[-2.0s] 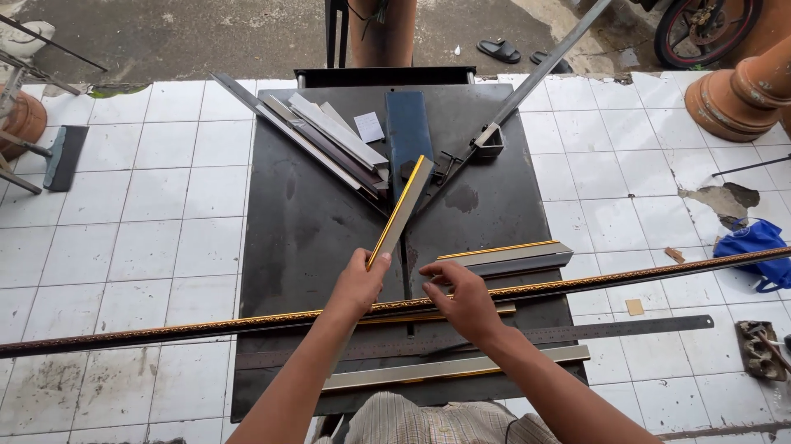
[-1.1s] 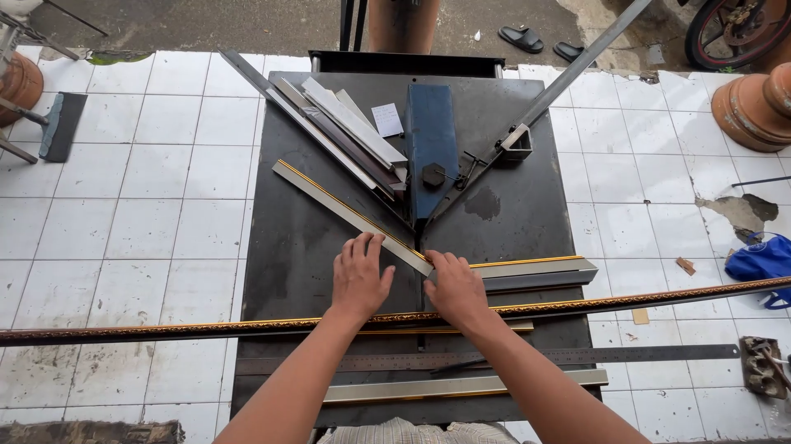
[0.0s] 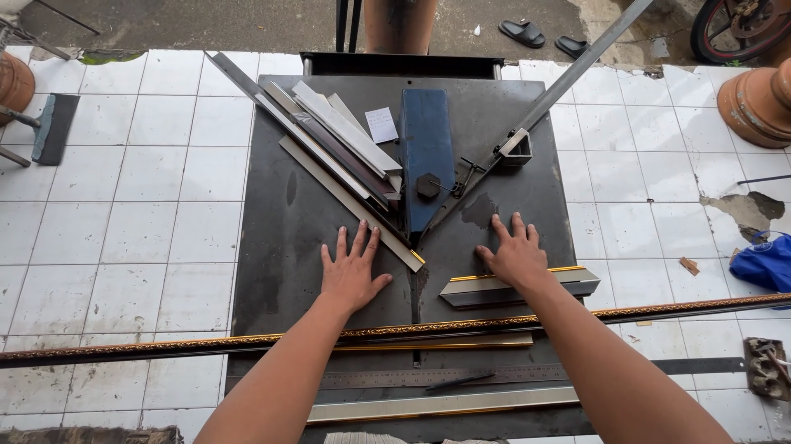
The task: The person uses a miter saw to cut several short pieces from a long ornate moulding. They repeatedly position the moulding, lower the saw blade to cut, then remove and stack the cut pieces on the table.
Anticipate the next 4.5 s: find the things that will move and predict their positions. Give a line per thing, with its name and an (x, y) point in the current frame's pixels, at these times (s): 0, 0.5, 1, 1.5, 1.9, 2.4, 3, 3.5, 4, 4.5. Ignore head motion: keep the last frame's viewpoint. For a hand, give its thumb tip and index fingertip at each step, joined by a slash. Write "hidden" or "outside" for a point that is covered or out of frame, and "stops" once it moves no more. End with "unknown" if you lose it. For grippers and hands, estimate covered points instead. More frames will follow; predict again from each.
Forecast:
silver moulding strip with gold edge: (351, 205) (353, 195) (354, 179) (353, 200) (352, 202) (347, 223) (347, 223) (347, 223) (347, 223) (322, 251)
black sliding saw table with blue blade guard: (410, 243) (412, 234) (411, 215) (412, 238) stops
left hand: (389, 276)/(377, 229) (387, 265)/(378, 218) (380, 245)/(376, 202) (380, 269)/(377, 225) (385, 274)/(379, 230) (468, 311)/(460, 285) (574, 307)/(567, 292) (558, 286)/(538, 301) (403, 268)/(401, 263) (360, 281)/(367, 263)
right hand: (480, 246)/(496, 218) (483, 234)/(495, 208) (482, 219)/(493, 192) (472, 246)/(487, 220) (411, 263)/(430, 264) (563, 245)/(544, 246) (655, 213)/(631, 227) (639, 196)/(623, 197) (556, 242)/(534, 268) (445, 309)/(443, 310)

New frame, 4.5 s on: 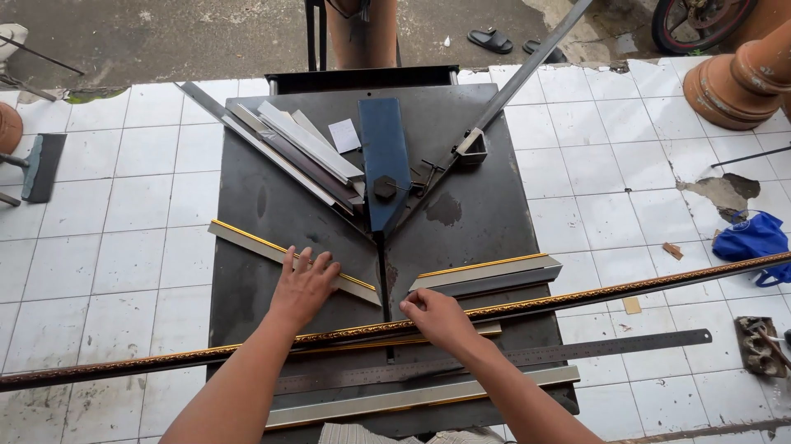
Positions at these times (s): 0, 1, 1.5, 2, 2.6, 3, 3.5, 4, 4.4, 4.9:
silver moulding strip with gold edge: (294, 261) (393, 249) (387, 247) (399, 225) (400, 219) (398, 217) (394, 194) (391, 205) (388, 218) (421, 231)
black sliding saw table with blue blade guard: (379, 248) (379, 248) (379, 248) (379, 248) (379, 248) (377, 244) (377, 219) (377, 230) (375, 240) (379, 247)
left hand: (331, 287)/(336, 269) (358, 293)/(350, 273) (320, 268)/(282, 239) (323, 267)/(284, 238) (323, 268)/(285, 238) (323, 267)/(285, 238) (321, 242)/(284, 214) (323, 253)/(285, 224) (322, 263)/(290, 236) (339, 296)/(337, 283)
right hand: (406, 304)/(407, 306) (438, 223)/(444, 218) (400, 260)/(411, 236) (407, 236)/(418, 216) (402, 239)/(420, 208) (399, 241)/(420, 206) (399, 217)/(417, 183) (400, 226)/(418, 193) (399, 238)/(418, 203) (436, 236)/(431, 221)

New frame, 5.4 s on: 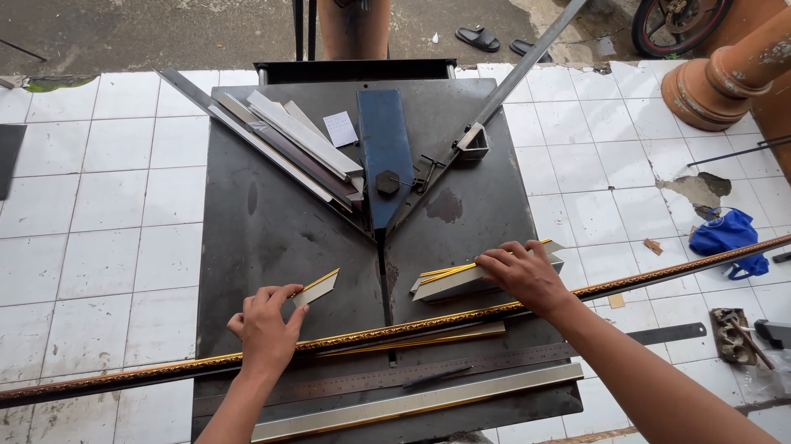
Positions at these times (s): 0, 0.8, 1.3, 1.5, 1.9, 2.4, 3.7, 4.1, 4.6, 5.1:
short silver and gold moulding offcut: (315, 290) (383, 268) (384, 254) (384, 245) (381, 229) (383, 250) (587, 262) (572, 202) hidden hidden
black sliding saw table with blue blade guard: (381, 245) (381, 245) (381, 245) (381, 234) (379, 219) (381, 240) (375, 244) stops
left hand: (303, 309)/(301, 292) (366, 277)/(363, 260) (366, 259)/(360, 251) (366, 249)/(360, 241) (364, 233)/(359, 225) (366, 256)/(361, 249) (589, 277)/(578, 271) (585, 262)/(579, 258) (580, 246)/(586, 288) (487, 286)/(498, 305)
right hand: (486, 278)/(477, 260) (399, 271)/(403, 252) (398, 253)/(402, 241) (398, 244)/(401, 232) (394, 223)/(398, 214) (396, 248)/(402, 237) (604, 249)/(592, 252) (601, 196)/(596, 198) (601, 197)/(587, 196) (510, 283)/(504, 276)

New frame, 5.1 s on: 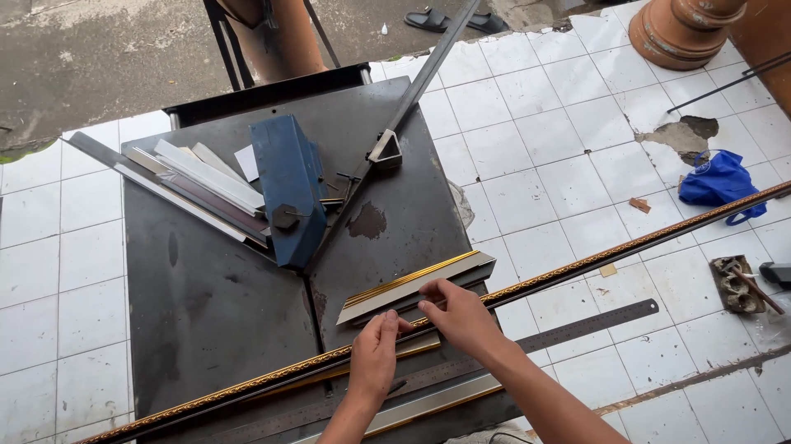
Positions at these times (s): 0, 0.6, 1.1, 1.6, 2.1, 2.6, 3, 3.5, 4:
silver moulding strip with gold edge: (346, 369) (344, 363) (342, 375) (328, 367) (254, 240) (250, 376) (227, 353) (234, 271) (234, 257)
left hand: (392, 313)/(412, 329) (318, 413)/(318, 390) (328, 424)/(331, 402) (339, 431)/(348, 427) (258, 347)/(269, 334) (219, 411)/(217, 393) (183, 372)/(179, 341) (272, 346)/(261, 316) (285, 325)/(270, 287)
right hand: (421, 304)/(420, 295) (416, 378)/(401, 360) (429, 366)/(413, 347) (431, 355)/(427, 354) (286, 410)/(291, 380) (330, 362)/(312, 314) (316, 386)/(329, 361) (305, 304)/(326, 289) (372, 267)/(381, 241)

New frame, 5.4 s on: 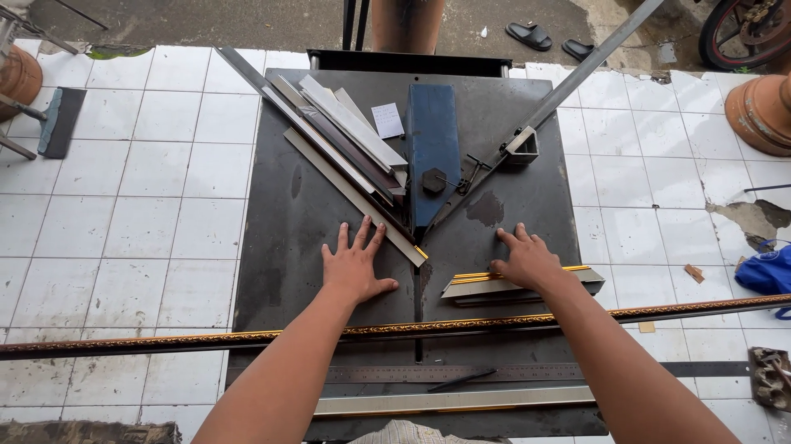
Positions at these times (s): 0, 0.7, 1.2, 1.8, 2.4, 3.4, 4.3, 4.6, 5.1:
silver moulding strip with gold edge: (356, 197) (356, 197) (355, 197) (353, 208) (361, 206) (361, 206) (352, 209) (339, 232) (367, 297)
left hand: (397, 285)/(383, 226) (393, 287)/(382, 226) (393, 282)/(382, 226) (405, 281)/(384, 246) (526, 339)/(503, 357) (585, 250)/(621, 252) (394, 280)/(400, 248) (391, 285)/(395, 263) (416, 294)/(414, 275)
right hand: (493, 262)/(499, 231) (491, 271)/(499, 232) (459, 254)/(470, 241) (482, 251)/(486, 249) (682, 305)/(664, 297) (632, 258)/(607, 235) (472, 314)/(468, 305) (434, 327)/(433, 312) (461, 272)/(454, 281)

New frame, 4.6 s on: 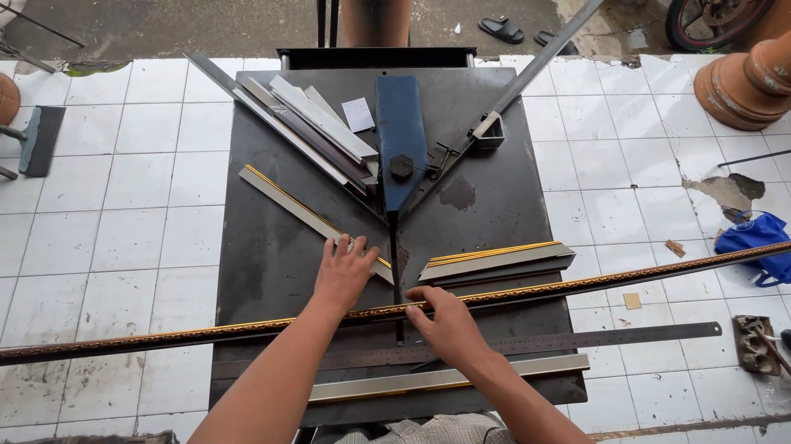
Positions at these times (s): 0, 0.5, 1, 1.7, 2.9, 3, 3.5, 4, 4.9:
silver moulding strip with gold edge: (316, 224) (343, 283) (410, 241) (420, 240) (420, 217) (423, 214) (424, 211) stops
left hand: (369, 273)/(372, 252) (390, 277)/(387, 259) (363, 287)/(358, 268) (344, 266)/(327, 220) (347, 271)/(326, 214) (347, 271)/(327, 214) (346, 270)/(328, 217) (344, 265)/(326, 212) (343, 261)/(326, 209)
right hand: (408, 306)/(408, 294) (430, 251)/(424, 261) (488, 202)/(485, 204) (422, 252)/(428, 231) (432, 209)/(441, 190) (434, 206)/(443, 186) (424, 215)/(445, 185) (421, 212)/(442, 182) (421, 207)/(443, 177)

